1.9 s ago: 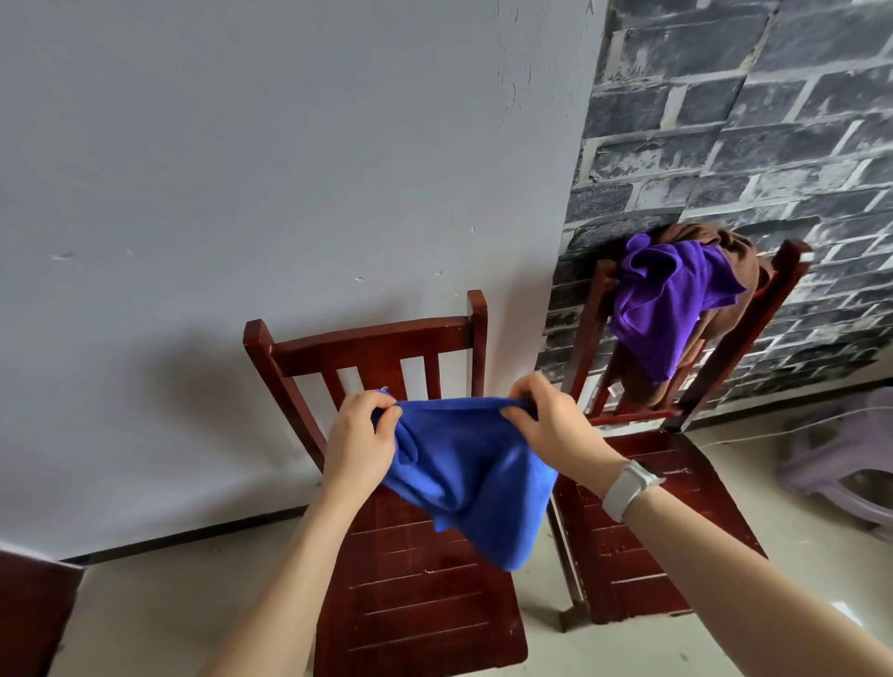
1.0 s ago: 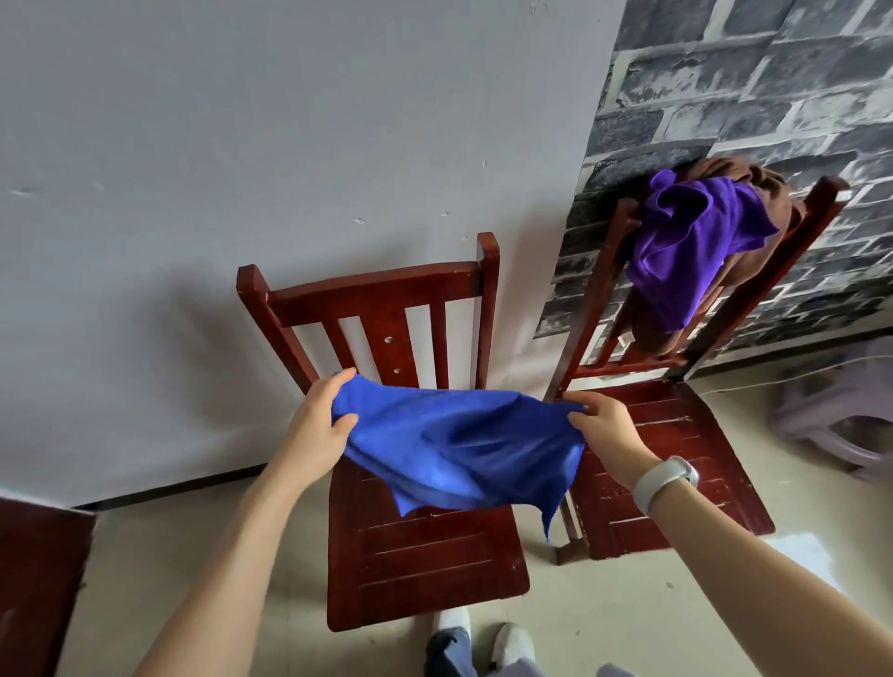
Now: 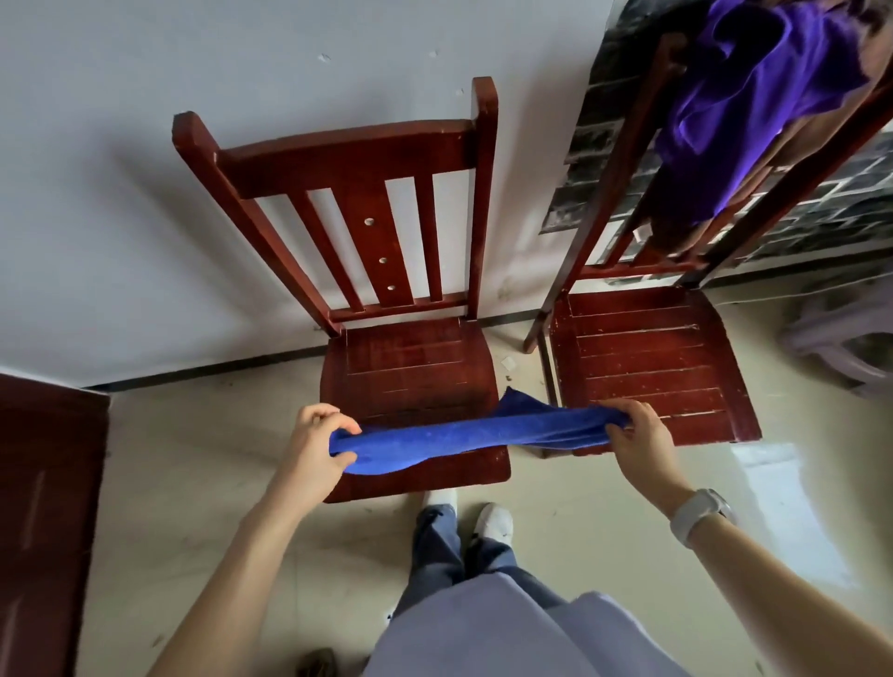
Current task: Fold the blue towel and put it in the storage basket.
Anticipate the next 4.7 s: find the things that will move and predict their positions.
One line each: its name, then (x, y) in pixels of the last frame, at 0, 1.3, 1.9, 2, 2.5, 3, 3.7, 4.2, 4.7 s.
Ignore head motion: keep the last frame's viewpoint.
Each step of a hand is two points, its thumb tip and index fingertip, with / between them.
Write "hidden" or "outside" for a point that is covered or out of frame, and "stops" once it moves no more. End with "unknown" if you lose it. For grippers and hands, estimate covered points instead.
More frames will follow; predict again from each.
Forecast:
blue towel: (477, 433) (403, 386) stops
left hand: (344, 458)/(359, 437) (315, 339)/(310, 331) (358, 439)/(352, 445) (350, 438)/(349, 444) (338, 434)/(336, 435) (341, 448)/(342, 451) (337, 464)/(338, 466) (330, 456)/(334, 460) (309, 439)/(315, 445)
right hand: (614, 426)/(603, 404) (493, 329)/(499, 317) (484, 402)/(492, 404) (486, 400)/(489, 400) (473, 414)/(478, 426) (463, 418)/(463, 414) (485, 433)/(483, 433) (477, 423)/(472, 426) (498, 429)/(498, 435)

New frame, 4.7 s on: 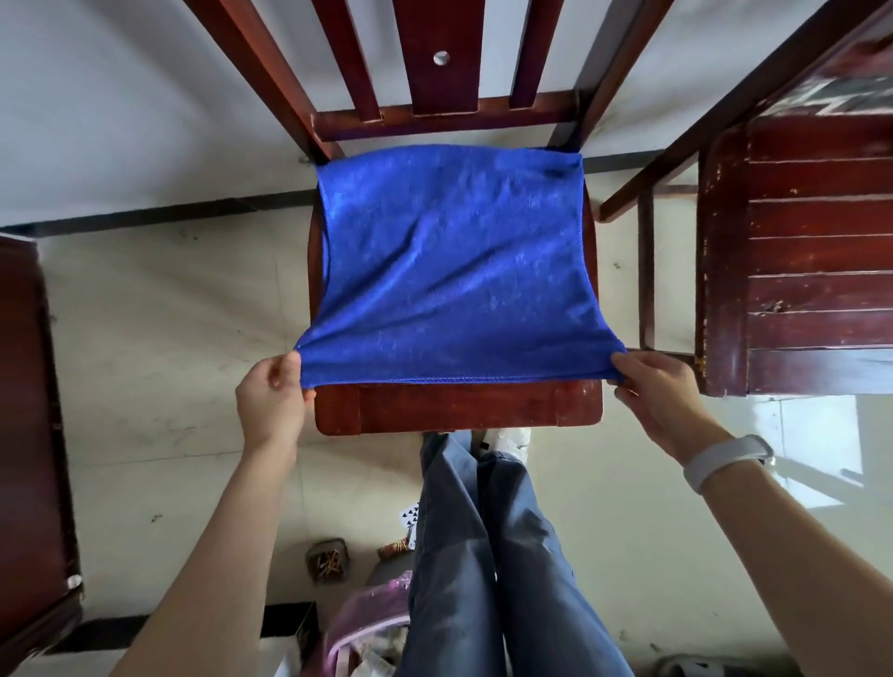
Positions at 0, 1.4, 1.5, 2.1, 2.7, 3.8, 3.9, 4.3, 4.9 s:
blue towel: (455, 268) (540, 343) (533, 356) (578, 390) (589, 399) (511, 590) (485, 547) (442, 314) (441, 273)
left hand: (290, 350)/(300, 358) (142, 340)/(170, 323) (139, 349)/(163, 333) (167, 395)/(174, 390) (193, 437)/(185, 437) (99, 524)/(125, 472) (117, 467)/(145, 425) (215, 215)/(232, 198) (261, 212)/(270, 196)
right hand: (611, 357)/(611, 368) outside outside outside outside outside outside/(884, 422) (677, 184)/(657, 173) (635, 175)/(612, 151)

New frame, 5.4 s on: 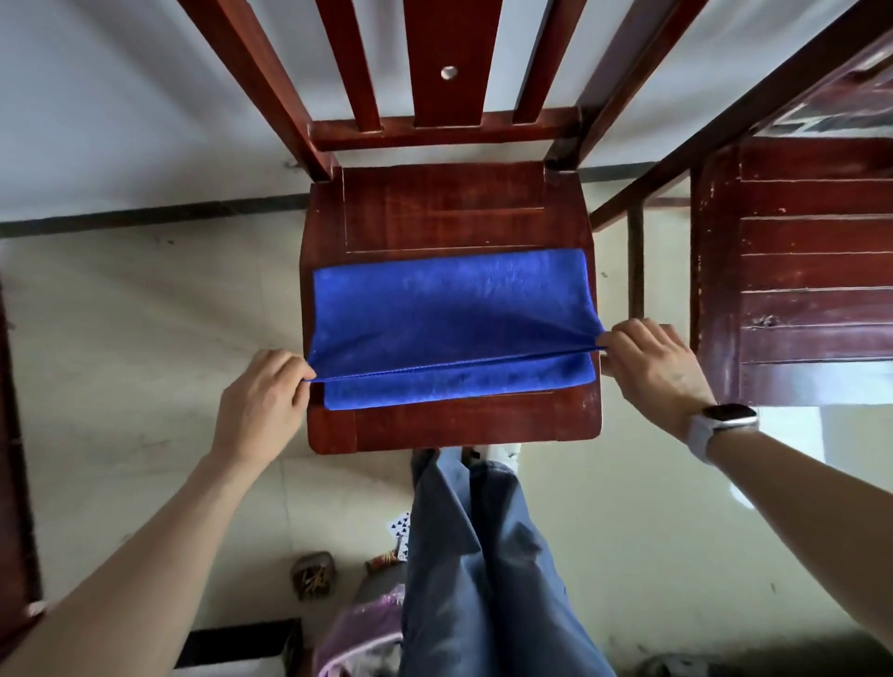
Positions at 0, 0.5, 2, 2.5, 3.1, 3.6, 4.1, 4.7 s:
blue towel: (452, 327) (456, 331) (454, 334) (454, 334) (454, 334) (388, 332) (387, 346) (378, 347)
left hand: (297, 378)/(303, 381) (313, 415)/(321, 415) (399, 329)/(366, 285) (399, 362)/(385, 321) (398, 390)/(387, 347) (324, 364)/(363, 355) (343, 385)/(340, 378) (316, 398)/(322, 399)
right hand: (616, 358)/(609, 340) (604, 383)/(601, 376) (528, 303)/(533, 261) (585, 320)/(589, 314) (569, 321)/(573, 319) (357, 333)/(359, 293) (363, 278)/(367, 264) (342, 288)/(323, 264)

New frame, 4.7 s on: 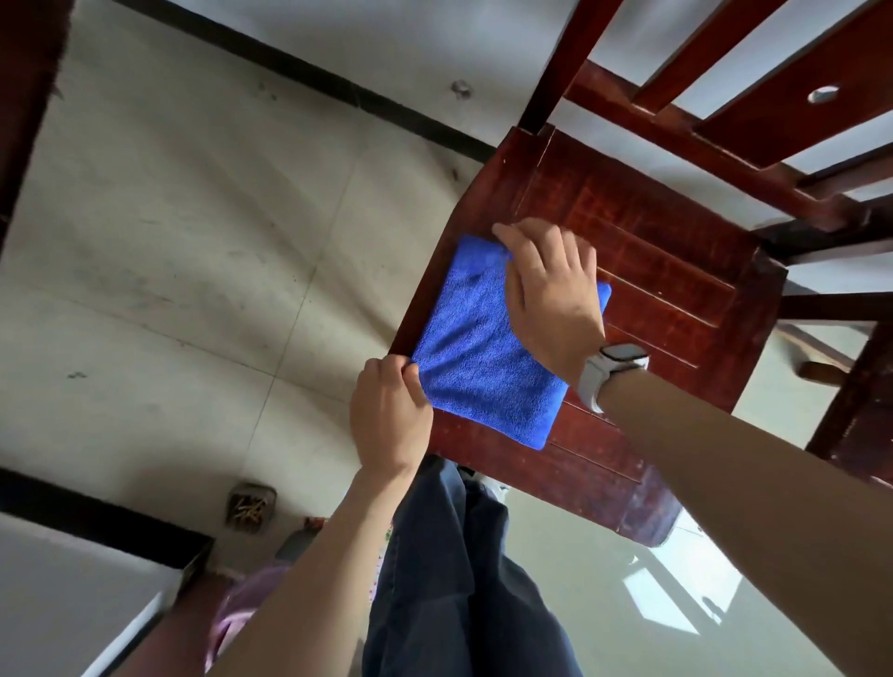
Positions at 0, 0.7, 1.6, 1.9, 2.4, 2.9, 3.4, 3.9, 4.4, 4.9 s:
blue towel: (502, 346) (506, 338) (596, 365) (596, 363) (609, 398) outside outside outside outside outside
left hand: (402, 364)/(402, 365) (450, 369)/(442, 311) (516, 321)/(502, 291) (550, 307)/(530, 323) (565, 327)/(563, 330) outside outside outside outside outside
right hand: (512, 267)/(504, 228) (513, 427)/(497, 381) (699, 382)/(717, 380) (663, 393)/(637, 404) (679, 425)/(681, 405) outside outside outside outside outside

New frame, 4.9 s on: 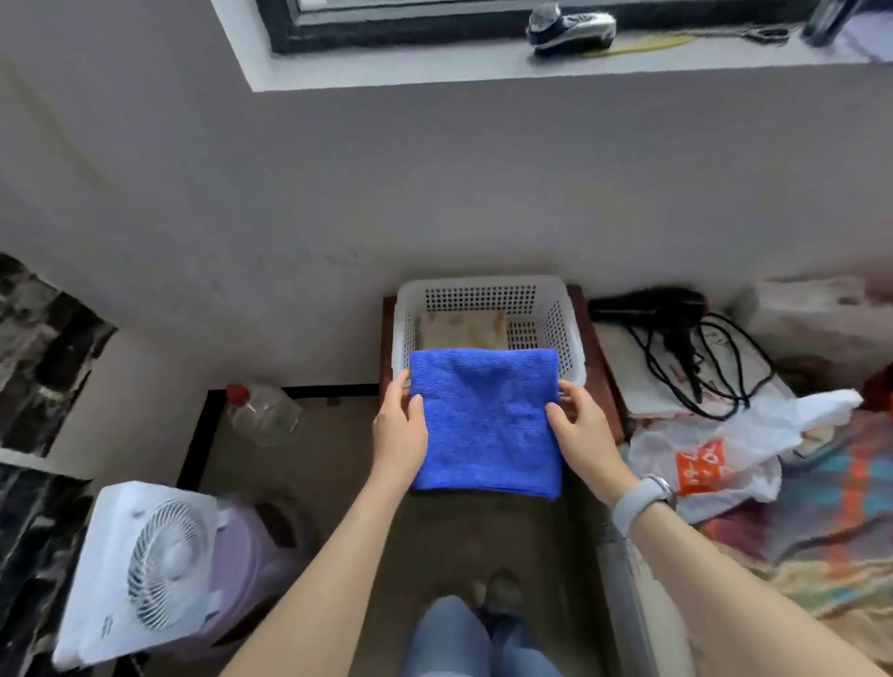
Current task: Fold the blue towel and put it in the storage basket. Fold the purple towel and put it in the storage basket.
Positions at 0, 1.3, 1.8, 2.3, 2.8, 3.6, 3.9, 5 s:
blue towel: (486, 420) (462, 339) (466, 338) (466, 338) hidden hidden hidden hidden
left hand: (416, 391)/(411, 365) (448, 374)/(441, 311) (440, 327)/(426, 308) (275, 461)/(253, 446) unknown
right hand: (548, 401)/(539, 381) (486, 374)/(477, 317) (500, 323)/(492, 316) (360, 404)/(346, 406) outside unknown

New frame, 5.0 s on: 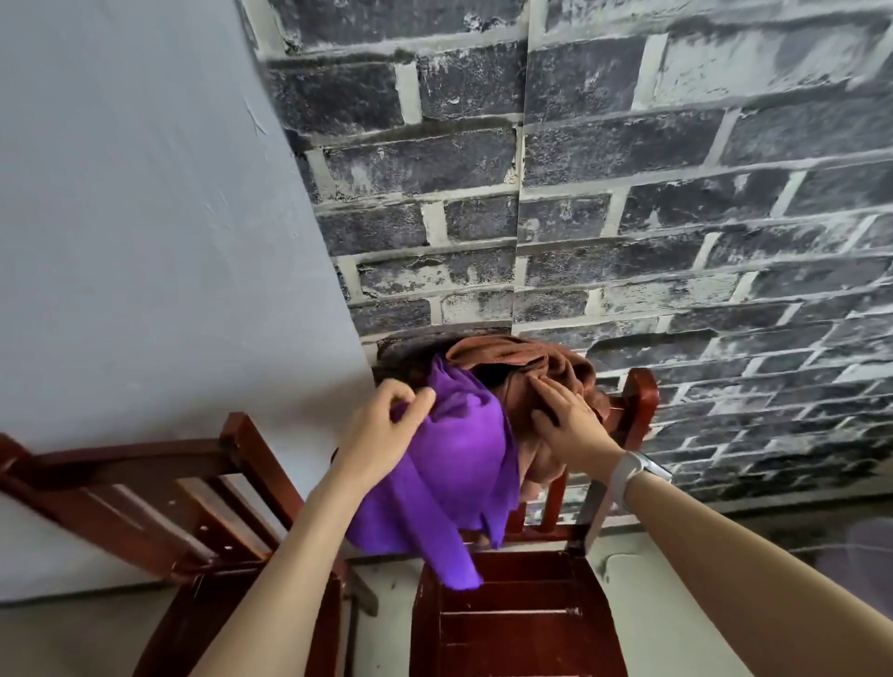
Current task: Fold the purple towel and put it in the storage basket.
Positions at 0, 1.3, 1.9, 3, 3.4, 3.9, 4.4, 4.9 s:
purple towel: (446, 472) (549, 600) (635, 588) (524, 540) (559, 597) (551, 623) (586, 660) outside
left hand: (430, 392)/(418, 409) (489, 549)/(482, 548) (657, 519)/(657, 479) (444, 433)/(433, 448) (447, 550)/(459, 516) (436, 539)/(456, 547) outside/(484, 637) outside
right hand: (532, 412)/(531, 372) (580, 523)/(555, 509) (698, 473)/(672, 425) (665, 521)/(666, 529) (673, 621)/(664, 570) (739, 602)/(711, 564) (749, 666)/(723, 633) outside

